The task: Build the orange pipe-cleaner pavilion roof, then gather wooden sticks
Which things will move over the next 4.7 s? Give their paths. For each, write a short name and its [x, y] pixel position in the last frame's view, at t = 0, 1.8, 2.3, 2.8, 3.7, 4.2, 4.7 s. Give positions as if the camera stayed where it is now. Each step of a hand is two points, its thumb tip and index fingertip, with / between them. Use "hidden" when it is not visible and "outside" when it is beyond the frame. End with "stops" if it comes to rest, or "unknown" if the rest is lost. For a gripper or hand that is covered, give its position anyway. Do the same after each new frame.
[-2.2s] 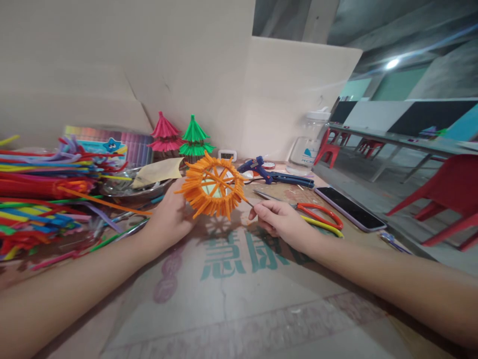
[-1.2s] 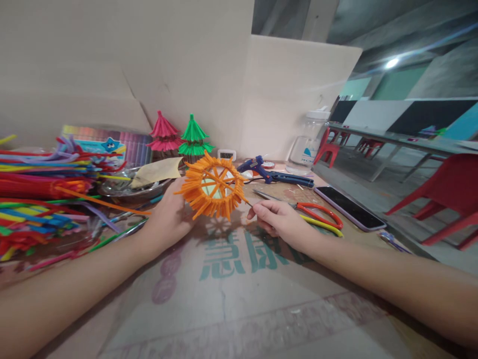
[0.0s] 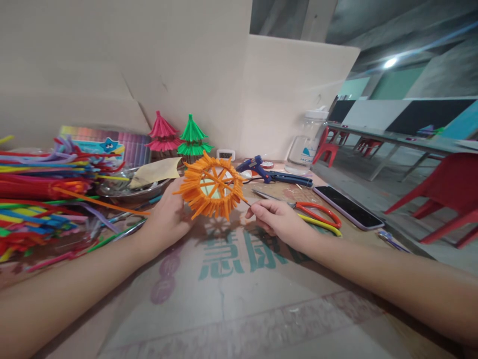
metal tweezers: [247, 203] [248, 204] [248, 203] [247, 204] [248, 202] [248, 202] [279, 189]
left hand: [198, 207]/[208, 200] [212, 196]/[214, 178] [210, 203]/[213, 185] [211, 204]/[211, 182] [207, 202]/[210, 194] [206, 202]/[211, 193] [200, 203]/[207, 199]
right hand: [246, 207]/[245, 220] [249, 204]/[247, 222] [248, 204]/[246, 220] [246, 205]/[247, 221] [248, 202]/[247, 218] [249, 202]/[247, 219] [263, 193]/[279, 204]

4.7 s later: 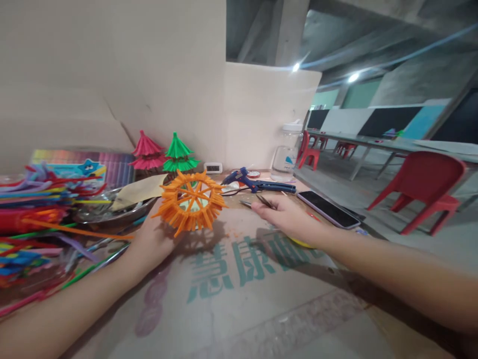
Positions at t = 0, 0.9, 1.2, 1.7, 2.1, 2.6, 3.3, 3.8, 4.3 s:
metal tweezers: [264, 200] [328, 199] [326, 201] [323, 203] [319, 206] hidden hidden hidden hidden
smartphone in lilac case: [329, 208] [319, 205] [296, 218] [294, 228] [296, 227] [294, 228] [293, 226] [290, 221] [290, 219]
right hand: [249, 206]/[266, 215] [315, 215]/[316, 202] [294, 227]/[287, 205] [296, 212]/[292, 208] [300, 208]/[307, 224] [294, 241]/[304, 224] [303, 247]/[307, 215] [277, 235]/[285, 203] [281, 226]/[278, 196]

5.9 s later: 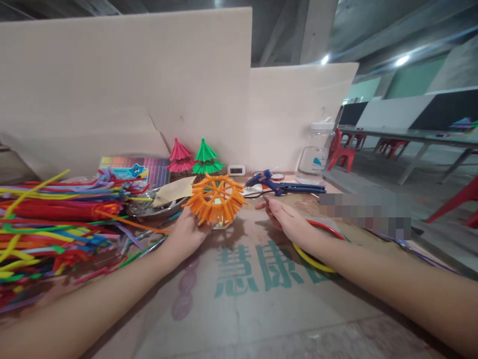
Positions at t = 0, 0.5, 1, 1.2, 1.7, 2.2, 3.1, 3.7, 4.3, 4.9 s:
metal tweezers: [265, 199] [257, 210] stops
left hand: [213, 218]/[217, 212] [212, 220]/[218, 217] [221, 215]/[213, 201] [219, 214]/[212, 200] [216, 214]/[210, 202] [215, 213]/[209, 197] stops
right hand: [268, 198]/[257, 209] [260, 214]/[252, 218] stops

